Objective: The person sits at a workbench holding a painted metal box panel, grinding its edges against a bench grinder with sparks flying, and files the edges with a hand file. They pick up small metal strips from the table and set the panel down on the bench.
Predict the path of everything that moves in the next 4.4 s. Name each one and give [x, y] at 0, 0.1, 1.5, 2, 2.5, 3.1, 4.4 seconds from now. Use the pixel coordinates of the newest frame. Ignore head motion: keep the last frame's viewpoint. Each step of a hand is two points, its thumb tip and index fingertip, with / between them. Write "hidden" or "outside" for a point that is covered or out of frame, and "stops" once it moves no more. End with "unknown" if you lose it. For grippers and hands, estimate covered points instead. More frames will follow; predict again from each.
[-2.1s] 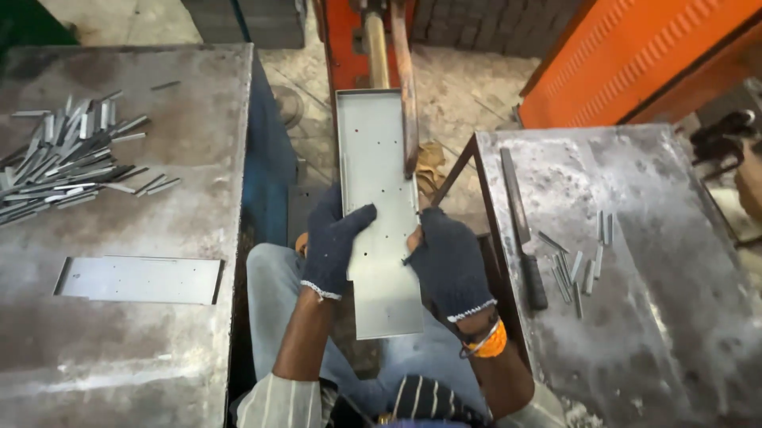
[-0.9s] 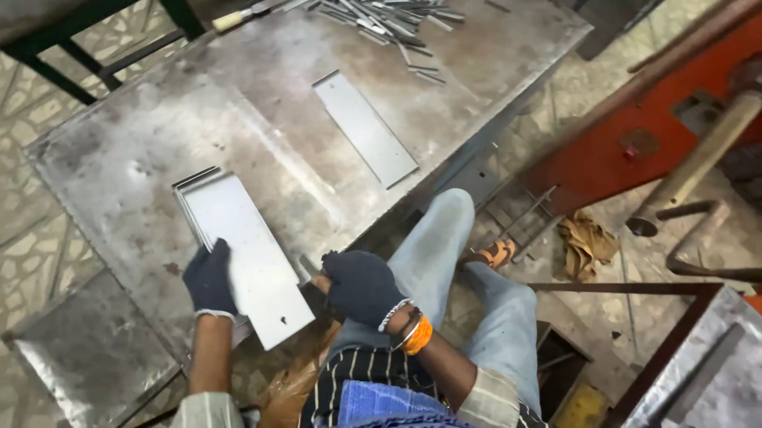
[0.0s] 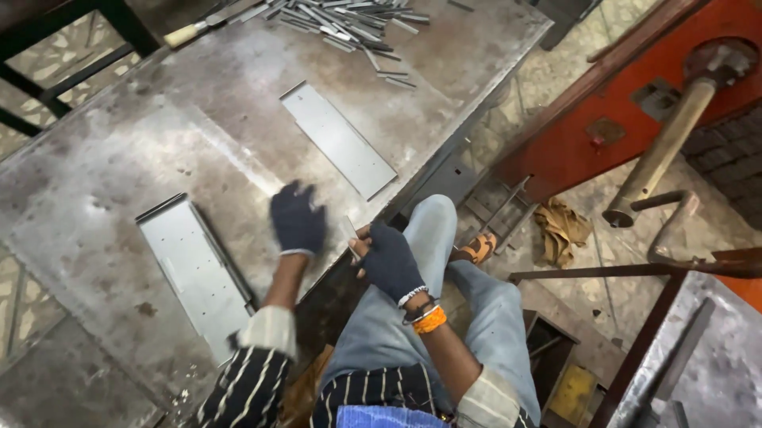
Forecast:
grey metal box panel: [338, 140] [338, 140] [374, 194] [500, 302] [595, 413] [617, 415] outside
small flat metal piece: [351, 231] [362, 228] [420, 219] [537, 310] [604, 373] outside hidden
left hand: [321, 208]/[308, 187] [365, 204]/[355, 189] [390, 206]/[355, 182] [503, 273]/[504, 265] [605, 366]/[600, 369] [611, 379]/[610, 372] [635, 400]/[626, 386]
right hand: [351, 241]/[356, 240] [365, 237]/[367, 238] [422, 226]/[420, 224] [535, 319]/[536, 319] outside outside outside

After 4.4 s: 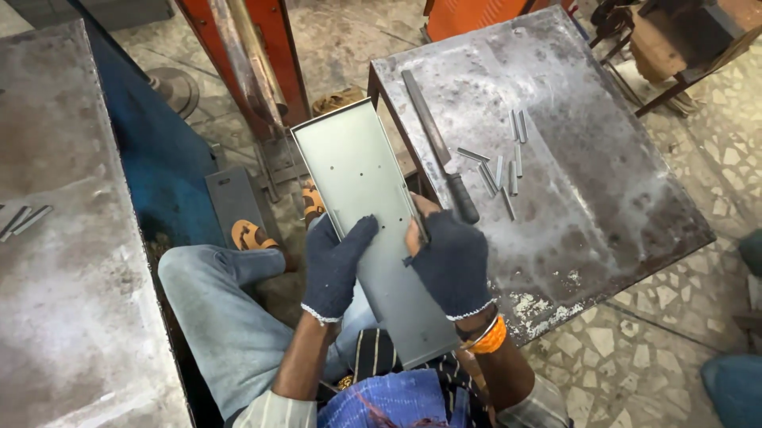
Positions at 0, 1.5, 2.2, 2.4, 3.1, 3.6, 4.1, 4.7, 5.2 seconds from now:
grey metal box panel: [374, 232] [269, 211] [264, 202] [265, 210] [239, 149] [234, 156] [250, 172] [203, 225] [118, 425]
thin metal strip: [416, 219] [307, 172] [299, 159] [297, 167] [276, 112] [285, 129] [294, 145] hidden hidden
left hand: [369, 222]/[370, 213] [264, 197]/[259, 181] [255, 183]/[254, 165] [257, 184]/[254, 167] [246, 158]/[221, 117] [241, 160]/[232, 122] [248, 178]/[234, 141] [191, 212]/[187, 191] [113, 418]/[96, 413]
right hand: [411, 222]/[410, 193] [306, 196]/[322, 190] [295, 180]/[308, 171] [292, 187]/[305, 184] [297, 160]/[306, 155] [296, 170]/[303, 160] [305, 190]/[313, 177] [254, 218]/[284, 217] [150, 386]/[151, 372]

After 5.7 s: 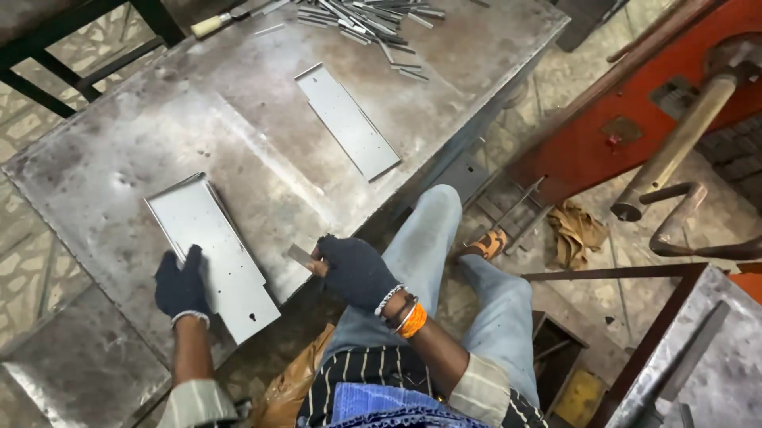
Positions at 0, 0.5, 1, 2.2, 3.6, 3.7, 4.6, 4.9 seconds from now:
grey metal box panel: [346, 122] [346, 122] [373, 144] [524, 267] outside outside [744, 404] [722, 400]
small flat metal piece: [301, 257] [367, 232] [420, 224] [520, 241] [689, 390] [702, 402] [667, 363] [655, 348]
left hand: [193, 254]/[175, 255] [284, 201]/[274, 183] [414, 191]/[407, 146] [491, 226]/[492, 214] [623, 352]/[624, 349] [629, 351]/[630, 347] [621, 338]/[620, 331] [595, 329]/[594, 322]
right hand: [309, 266]/[319, 261] [372, 236]/[373, 235] [424, 228]/[423, 232] [514, 251]/[517, 270] outside [696, 417]/outside [669, 373]/[672, 373] [654, 358]/[661, 360]

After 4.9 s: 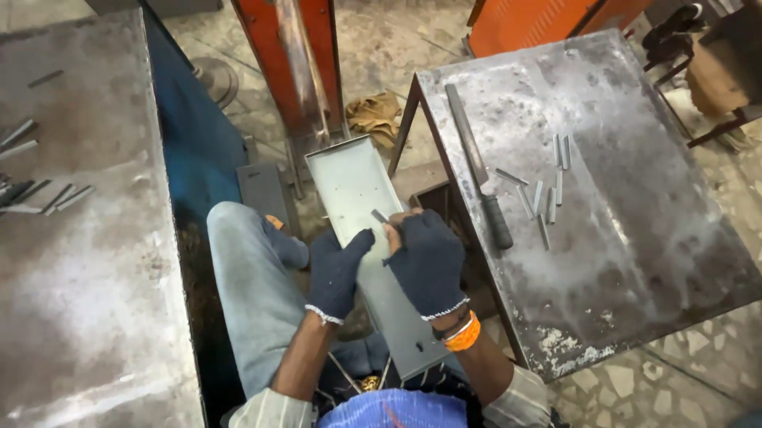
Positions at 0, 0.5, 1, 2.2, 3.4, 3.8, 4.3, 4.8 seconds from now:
grey metal box panel: [375, 256] [307, 262] [288, 263] [314, 228] [300, 186] [300, 173] [303, 194] [306, 206]
small flat metal piece: [382, 220] [340, 223] [297, 227] hidden hidden hidden hidden hidden
thin metal strip: hidden hidden hidden [339, 179] [335, 155] [335, 141] [339, 165] hidden
left hand: [367, 235]/[369, 226] [308, 247]/[306, 235] [284, 253]/[284, 243] [303, 208]/[301, 190] [288, 154]/[288, 135] [288, 141]/[290, 125] [290, 158]/[286, 134] [289, 172]/[289, 156]
right hand: [388, 227]/[393, 222] [326, 255]/[320, 239] [311, 239]/[316, 214] [338, 213]/[350, 206] [341, 192]/[348, 184] [336, 186]/[349, 184] [339, 206]/[351, 202] [339, 222]/[352, 214]

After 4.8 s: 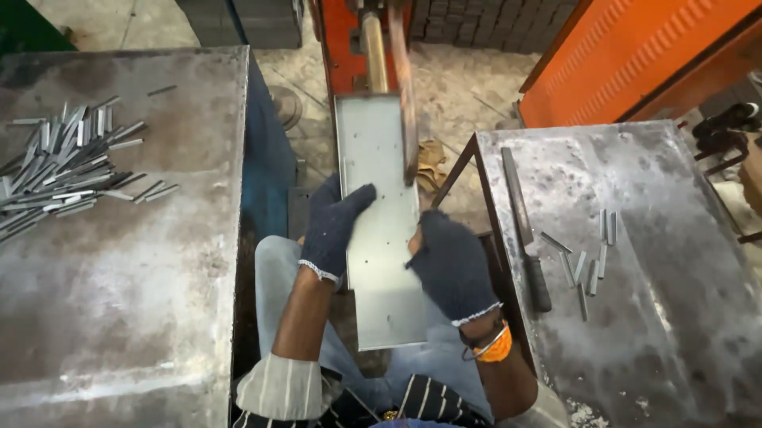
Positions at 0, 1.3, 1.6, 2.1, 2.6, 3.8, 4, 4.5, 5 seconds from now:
grey metal box panel: [381, 222] outside outside hidden hidden hidden hidden hidden hidden
long hand file with black handle: [525, 229] [525, 229] [525, 229] [525, 229] [504, 224] [434, 277] [433, 249] [429, 269] [430, 267]
small flat metal piece: hidden [241, 350] [251, 332] [392, 272] hidden hidden hidden hidden hidden
left hand: [371, 190]/[370, 176] outside outside [381, 241]/[398, 243] [376, 216]/[374, 201] [406, 148]/[413, 163] [404, 133]/[414, 138] [402, 143]/[412, 149] [399, 141]/[409, 149]
right hand: [412, 241]/[424, 235] [254, 361]/[269, 349] [263, 341]/[280, 337] [402, 268]/[407, 284] [496, 256]/[510, 242] [432, 281]/[412, 285] [433, 249]/[409, 259] [425, 263]/[401, 276] [427, 264]/[405, 276]

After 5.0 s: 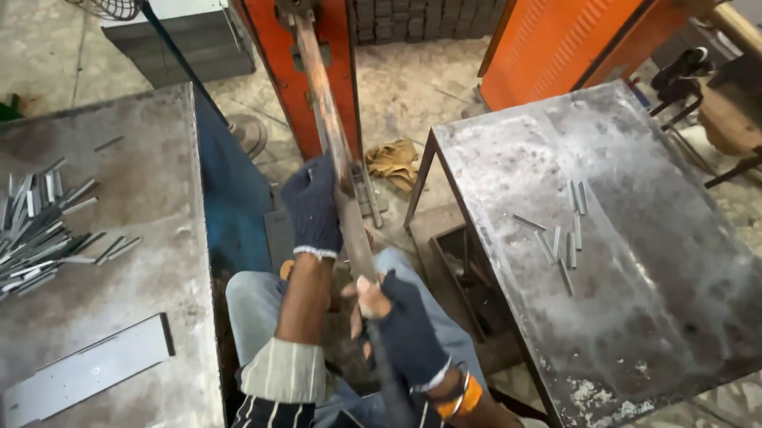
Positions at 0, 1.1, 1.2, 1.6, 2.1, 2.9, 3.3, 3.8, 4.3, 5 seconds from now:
grey metal box panel: [86, 371] [86, 371] [86, 371] [86, 371] [86, 371] [86, 371] [86, 371] outside outside [319, 311]
long hand file with black handle: [364, 279] [380, 231] [378, 228] [428, 223] [479, 197] stops
small flat metal piece: hidden hidden hidden hidden [354, 248] [264, 271] [221, 329] [244, 318] [239, 316] hidden
left hand: [327, 149]/[342, 155] [332, 127]/[347, 138] [332, 118]/[348, 129] [312, 182]/[324, 188] [355, 226]/[362, 225] [230, 267]/[251, 255] [171, 356]/[129, 354] [199, 320]/[132, 304] [215, 336]/[143, 337] [304, 263]/[309, 254]
right hand: [365, 275]/[349, 289] [380, 242]/[362, 256] [380, 235]/[359, 251] [427, 241]/[425, 253] [477, 212]/[485, 205] [270, 280]/[273, 274] [229, 334]/[232, 329] [252, 323]/[251, 320] [247, 323]/[246, 319] [365, 264]/[367, 261]

